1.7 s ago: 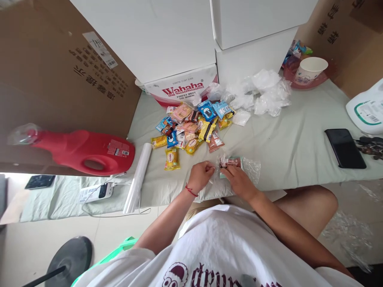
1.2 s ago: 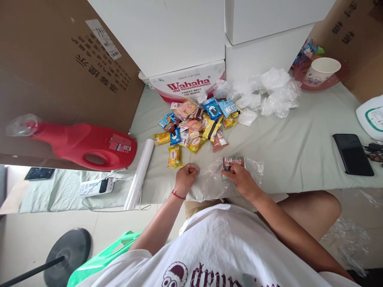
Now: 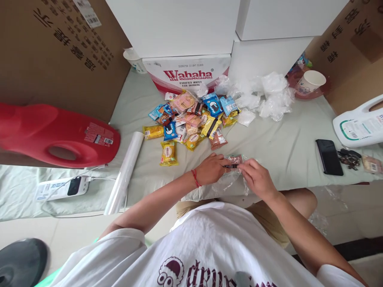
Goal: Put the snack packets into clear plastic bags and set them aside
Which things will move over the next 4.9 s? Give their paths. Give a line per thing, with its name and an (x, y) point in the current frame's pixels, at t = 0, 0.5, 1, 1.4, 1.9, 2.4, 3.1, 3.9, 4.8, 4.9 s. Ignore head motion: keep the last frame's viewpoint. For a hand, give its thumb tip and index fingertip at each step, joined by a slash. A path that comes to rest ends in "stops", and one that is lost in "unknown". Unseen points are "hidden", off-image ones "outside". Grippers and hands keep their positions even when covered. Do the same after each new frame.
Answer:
green and brown snack packets in clear plastic: (233, 163) (227, 165) (226, 164) (225, 165) (224, 166) (233, 166) (232, 167) (241, 166) (232, 163) (237, 162)
left hand: (226, 172)/(232, 174) (216, 186)/(223, 167) (202, 158)/(199, 155) (209, 161)/(207, 163) (214, 154)/(211, 155) (231, 158)/(235, 154) (229, 164)/(223, 158) (235, 168)/(238, 167) (235, 165)/(229, 162) (239, 165)/(234, 163)
right hand: (240, 170)/(235, 170) (232, 156)/(229, 158) (232, 157)/(229, 157) (234, 158)/(229, 157) (229, 163)/(221, 160) (238, 167)/(226, 161) (249, 162)/(249, 155) (254, 162)/(241, 165) (241, 169)/(237, 160) (242, 171)/(239, 163)

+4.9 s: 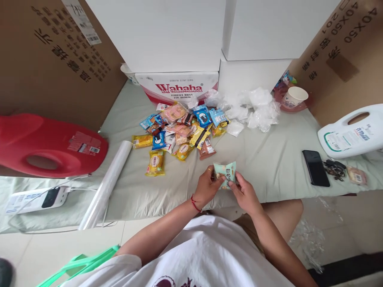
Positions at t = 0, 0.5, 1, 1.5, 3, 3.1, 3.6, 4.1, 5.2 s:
green and brown snack packets in clear plastic: (225, 173) (265, 138) (298, 109) (299, 113) stops
clear plastic bag: (235, 128) (235, 128) (235, 128) (232, 129) (202, 157) (201, 156) (214, 155) (208, 160) (215, 171)
left hand: (226, 176)/(221, 174) (175, 182)/(175, 180) (166, 191)/(169, 189) (166, 193)/(168, 191) (193, 154)/(195, 158) (191, 152)/(194, 156) (194, 155)/(194, 157) (192, 157)/(199, 158) (180, 165)/(179, 172)

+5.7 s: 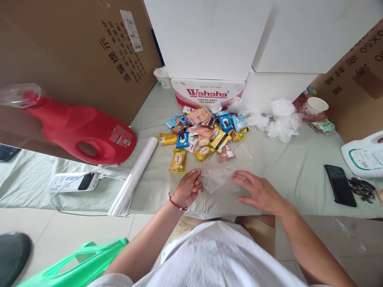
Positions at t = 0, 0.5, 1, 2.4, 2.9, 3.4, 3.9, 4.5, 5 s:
clear plastic bag: (224, 171) (232, 181) (244, 187) stops
yellow snack packet with black stripe: (221, 141) (221, 141) (221, 141) (219, 142) (248, 179) (241, 184) (241, 184) (241, 184) (235, 183)
blue cookie packet: (225, 121) (225, 121) (225, 121) (225, 121) (225, 121) (225, 121) (228, 120) (244, 179) (243, 184)
left hand: (204, 169)/(201, 174) (198, 185)/(194, 186) (222, 184)/(227, 182) (222, 182)/(222, 169) stops
right hand: (243, 188)/(236, 179) (282, 186)/(273, 189) (275, 189)/(277, 198) (225, 135)/(228, 140) (254, 179)/(257, 183) (253, 149)/(251, 150) (227, 126)/(232, 124) (248, 177)/(247, 169) (244, 190)/(240, 174)

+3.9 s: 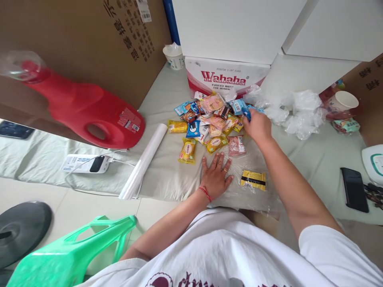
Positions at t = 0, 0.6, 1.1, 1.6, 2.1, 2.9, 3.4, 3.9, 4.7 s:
clear plastic bag: (251, 183) (251, 183) (251, 183) (251, 183) (251, 183) (251, 172) (246, 165) (252, 170) (248, 172)
yellow snack packet with black stripe: (253, 180) (253, 180) (245, 179) (240, 174) (238, 174) (238, 174) (236, 168) (245, 174) (242, 174)
blue cookie packet: (244, 112) (255, 175) (253, 180) (250, 177) (249, 176) (249, 176) (247, 174) (251, 177) (246, 177)
left hand: (233, 176)/(231, 161) (233, 176)/(231, 161) (232, 176)/(231, 161) (232, 176)/(230, 159) (232, 175)/(230, 159) (234, 183)/(234, 178) (244, 204)/(251, 201) (248, 178)/(251, 173) (242, 178)/(242, 182)
right hand: (243, 118)/(247, 116) (261, 174)/(258, 165) (253, 186)/(251, 170) (249, 183)/(247, 168) (251, 210)/(246, 198) (253, 170)/(256, 175) (253, 169)/(254, 175) (274, 175)/(271, 174) (251, 185)/(241, 170)

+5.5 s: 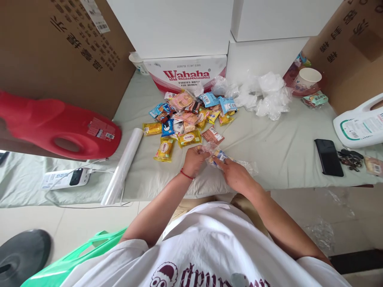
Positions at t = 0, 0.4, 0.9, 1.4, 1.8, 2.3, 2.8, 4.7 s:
clear plastic bag: (221, 158) (229, 160) (229, 160) (232, 161) (231, 162) (231, 157) (239, 159) (322, 102)
yellow snack packet with black stripe: (216, 158) (223, 156) (225, 158) (232, 156) (235, 156) (229, 153) (239, 158) (321, 101)
blue cookie packet: (220, 158) (228, 159) (231, 163) (233, 162) (231, 163) (232, 159) hidden hidden
left hand: (214, 153)/(211, 153) (223, 159)/(227, 161) (225, 164)/(220, 149) (231, 168)/(233, 170) (229, 165)/(232, 154) (227, 156)/(229, 146) (236, 172)/(234, 155) (184, 174)/(186, 170)
right hand: (227, 171)/(214, 158) (226, 188)/(218, 175) (239, 169)/(238, 168) (243, 161)/(235, 164) (236, 159)/(237, 163) (237, 164)/(239, 163) (243, 161)/(242, 160) (291, 95)/(284, 101)

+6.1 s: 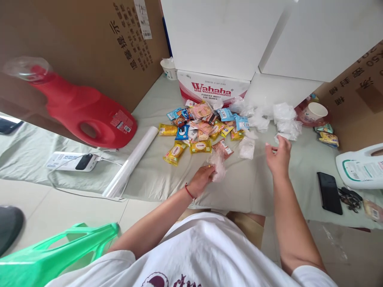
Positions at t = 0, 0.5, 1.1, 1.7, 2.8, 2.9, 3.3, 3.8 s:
clear plastic bag: (217, 166) (215, 168) (227, 176) (219, 190) (244, 177) (244, 179) (233, 189) (220, 180)
folded clear plastic bag: (247, 147) (272, 138) (267, 140) stops
left hand: (218, 166)/(217, 172) (214, 170)/(214, 174) (223, 168)/(217, 170) (219, 161)/(214, 165) (214, 184)/(213, 179) (214, 177)/(216, 159) (222, 184)/(219, 185) (200, 216)/(208, 211)
right hand: (265, 145)/(275, 135) (256, 145)/(254, 140) (231, 176)/(232, 175) (254, 173)/(250, 168) (277, 162)/(273, 167) (271, 163)/(266, 167) (243, 205)/(235, 190) (251, 207)/(243, 198)

